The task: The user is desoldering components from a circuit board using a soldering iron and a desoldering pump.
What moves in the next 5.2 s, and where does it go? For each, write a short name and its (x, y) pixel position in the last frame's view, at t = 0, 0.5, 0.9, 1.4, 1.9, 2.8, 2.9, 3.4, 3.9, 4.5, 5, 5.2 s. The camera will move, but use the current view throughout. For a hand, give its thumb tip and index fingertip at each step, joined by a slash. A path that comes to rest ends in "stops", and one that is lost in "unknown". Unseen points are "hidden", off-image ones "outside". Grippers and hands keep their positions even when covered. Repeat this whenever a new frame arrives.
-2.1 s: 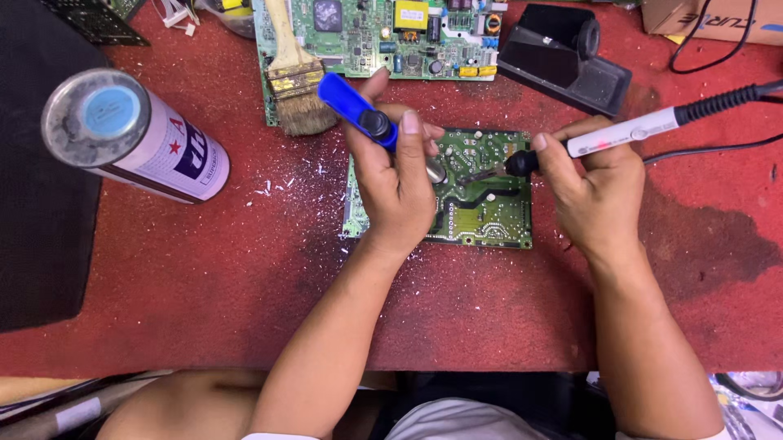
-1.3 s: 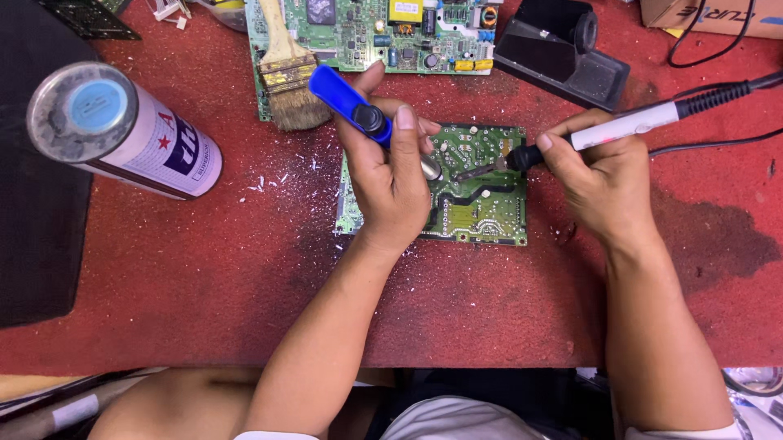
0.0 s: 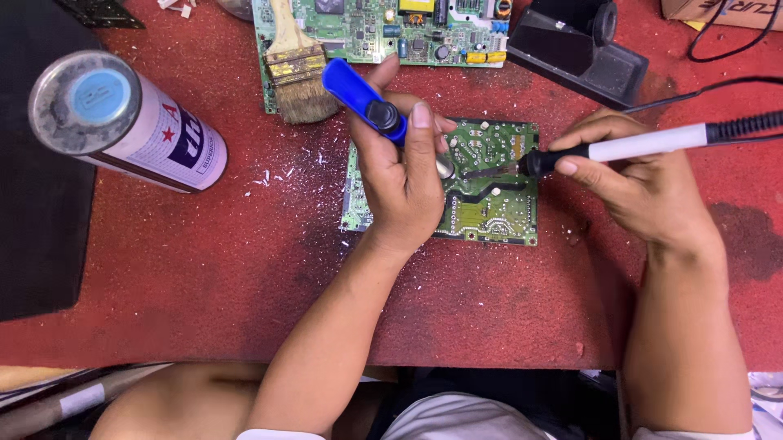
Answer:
blue desoldering pump: (385, 119) (390, 122) (390, 121) (389, 119) (377, 111) (373, 107) (375, 107) (377, 107) (379, 108) stops
white soldering iron: (618, 149) (617, 140) (618, 140) (618, 140) (610, 200) (582, 253) (571, 262) stops
left hand: (418, 112)/(391, 64) (422, 114)/(395, 68) (421, 116)/(398, 69) (419, 115)/(396, 69) (405, 106)/(377, 63) (400, 102)/(374, 58) (402, 104)/(372, 58) (406, 103)/(378, 59) (406, 105)/(377, 60) (407, 105)/(383, 66) (410, 108)/(385, 68) (413, 112)/(388, 74)
right hand: (560, 163)/(559, 145) (559, 140)/(567, 142) (564, 137)/(568, 141) (564, 136)/(568, 139) (552, 180)/(563, 183) (535, 219)/(542, 216) (528, 229)/(535, 226) (534, 229)/(535, 229) (532, 229)/(536, 227) (530, 235)/(534, 230) (530, 232)/(537, 231) (531, 232)/(539, 235)

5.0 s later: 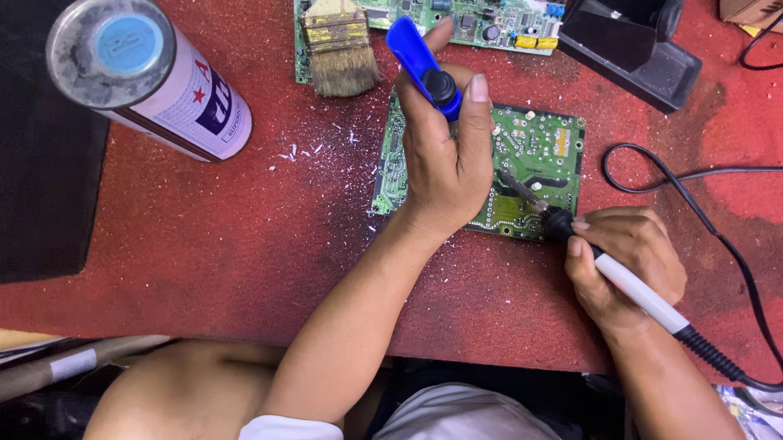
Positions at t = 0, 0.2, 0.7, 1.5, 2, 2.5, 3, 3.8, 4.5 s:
blue desoldering pump: (440, 89) (443, 91) (444, 92) (445, 91) (436, 86) (429, 87) (441, 91) (401, 77) (339, 69)
white soldering iron: (614, 270) (614, 271) (626, 263) (653, 232) (650, 210) (652, 208) (654, 207) (678, 198) (665, 197)
left hand: (475, 89)/(449, 41) (479, 93)/(452, 48) (482, 93)/(455, 39) (481, 95)/(457, 54) (471, 82)/(443, 31) (462, 78)/(432, 31) (474, 86)/(449, 36) (447, 181)/(422, 68) (323, 57)/outside
right hand: (578, 234)/(584, 232) (578, 234)/(586, 237) (586, 227)/(593, 227) (617, 201)/(614, 199) (622, 185)/(616, 186) (613, 191)/(610, 184) (616, 188)/(611, 181) (653, 173)/(642, 178) (636, 173)/(625, 176)

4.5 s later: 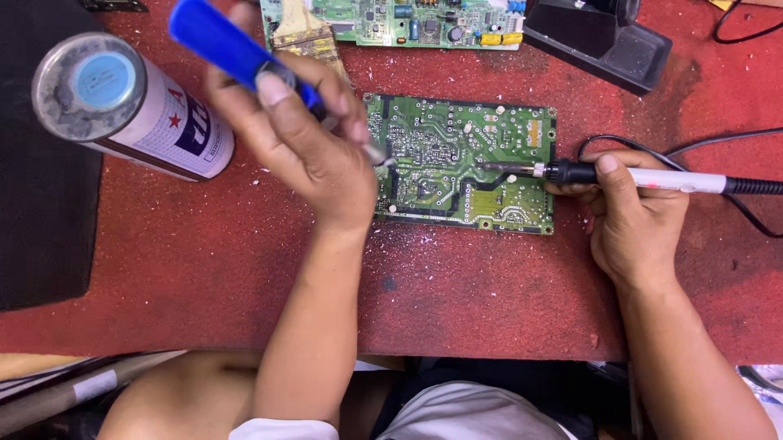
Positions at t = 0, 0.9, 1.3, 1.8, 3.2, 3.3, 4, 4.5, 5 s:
blue desoldering pump: (288, 86) (402, 99) (404, 98) (462, 102) (272, 61) (288, 72) (361, 90) (261, 52) (282, 51)
white soldering iron: (634, 177) (626, 202) (626, 200) (673, 183) (647, 171) (646, 170) (655, 154) (614, 123) (584, 142)
left hand: (267, 76)/(242, 22) (412, 99)/(408, 49) (414, 102)/(412, 52) (503, 112)/(481, 59) (281, 56)/(228, 7) (298, 59)/(227, 3) (367, 93)/(370, 118) (278, 36)/(265, 5) (299, 39)/(269, 5)
right hand: (603, 156)/(594, 161) (583, 181)/(579, 178) (584, 180)/(579, 178) (656, 162)/(654, 165) (638, 150)/(620, 154) (639, 149)/(617, 153) (647, 136)/(625, 134) (586, 107)/(584, 107) (550, 128)/(558, 118)

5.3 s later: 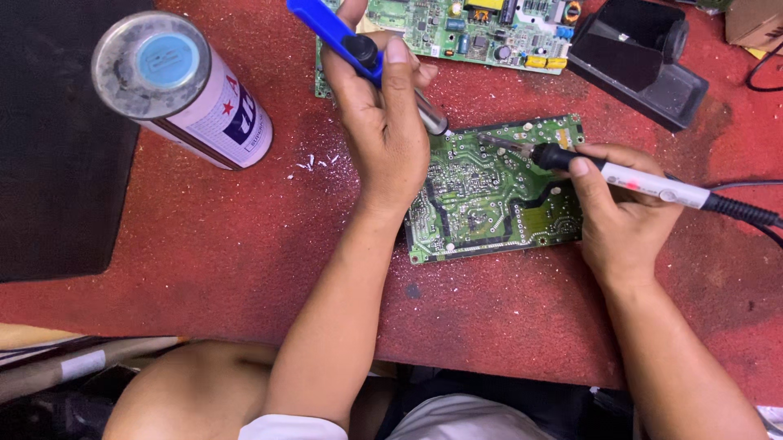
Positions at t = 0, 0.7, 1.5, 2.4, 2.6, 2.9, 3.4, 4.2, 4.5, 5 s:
blue desoldering pump: (366, 59) (388, 65) (410, 71) (426, 63) (429, 64) (432, 64) (380, 61) stops
white soldering iron: (618, 176) (629, 189) (613, 198) (589, 220) (585, 222) (586, 222) (591, 219) (624, 176) (599, 188) (591, 188)
left hand: (390, 51)/(358, 10) (423, 61)/(382, 9) (442, 70)/(407, 17) (456, 66)/(423, 14) (458, 65)/(428, 18) (459, 67)/(430, 18) (415, 57)/(373, 7) (406, 54)/outside (411, 54)/outside (413, 56)/outside
right hand: (579, 158)/(590, 152) (594, 161)/(604, 162) (575, 172)/(587, 170) (545, 187)/(564, 182) (542, 187)/(560, 185) (543, 188)/(559, 185) (548, 189)/(566, 182) (595, 164)/(591, 148) (567, 174)/(567, 159) (559, 173)/(559, 159)

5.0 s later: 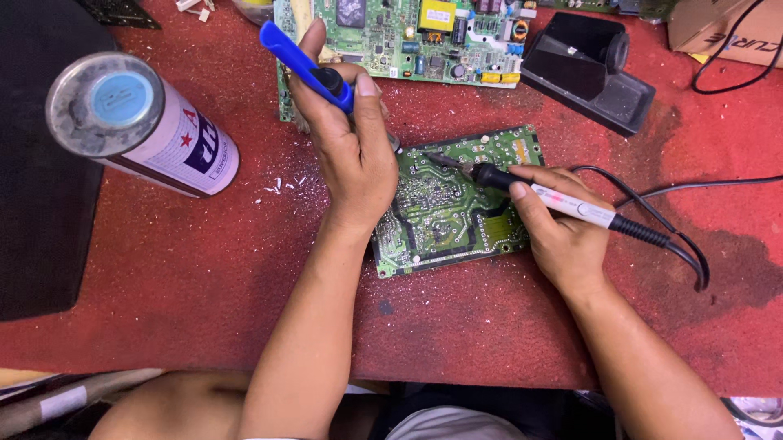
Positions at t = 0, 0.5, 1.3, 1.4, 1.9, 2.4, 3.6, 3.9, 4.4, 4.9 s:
blue desoldering pump: (329, 84) (335, 82) (314, 81) (314, 82) (318, 86) (318, 86) (334, 92) (354, 94) (429, 108) (264, 72)
white soldering iron: (547, 197) (539, 204) (544, 154) (546, 138) (523, 87) (502, 62) (551, 187) (576, 173) (594, 171) (575, 179)
left hand: (360, 83)/(316, 33) (362, 81)/(323, 32) (343, 76)/(299, 32) (343, 80)/(299, 32) (345, 80)/(300, 31) (344, 78)/(301, 33) (360, 85)/(320, 39) (382, 93)/(348, 46) (453, 118)/(434, 55) (261, 76)/(282, 32)
right hand: (516, 184)/(515, 170) (505, 190)/(505, 175) (501, 154)/(501, 149) (500, 143)/(500, 138) (484, 98)/(493, 114) (465, 84)/(482, 89) (511, 178)/(510, 165) (539, 162)/(540, 149) (556, 154)/(559, 142) (536, 164)/(540, 149)

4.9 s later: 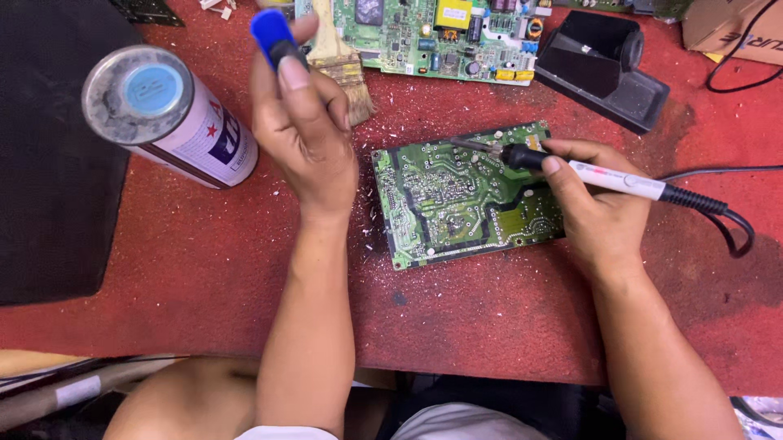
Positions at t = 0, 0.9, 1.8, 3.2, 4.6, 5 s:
blue desoldering pump: (291, 64) (331, 104) (339, 95) (307, 88) (351, 83) (373, 81)
white soldering iron: (587, 174) (682, 149) (696, 139) (684, 136) (595, 195) (605, 188)
left hand: (289, 67)/(308, 26) (315, 78)/(339, 54) (367, 85)/(331, 44) (330, 73)/(293, 39) (376, 82)/(363, 37) (396, 85)/(385, 32)
right hand: (549, 159)/(552, 144) (686, 114)/(648, 148) (684, 102)/(678, 135) (661, 100)/(659, 131) (562, 168)/(563, 180) (576, 159)/(569, 176)

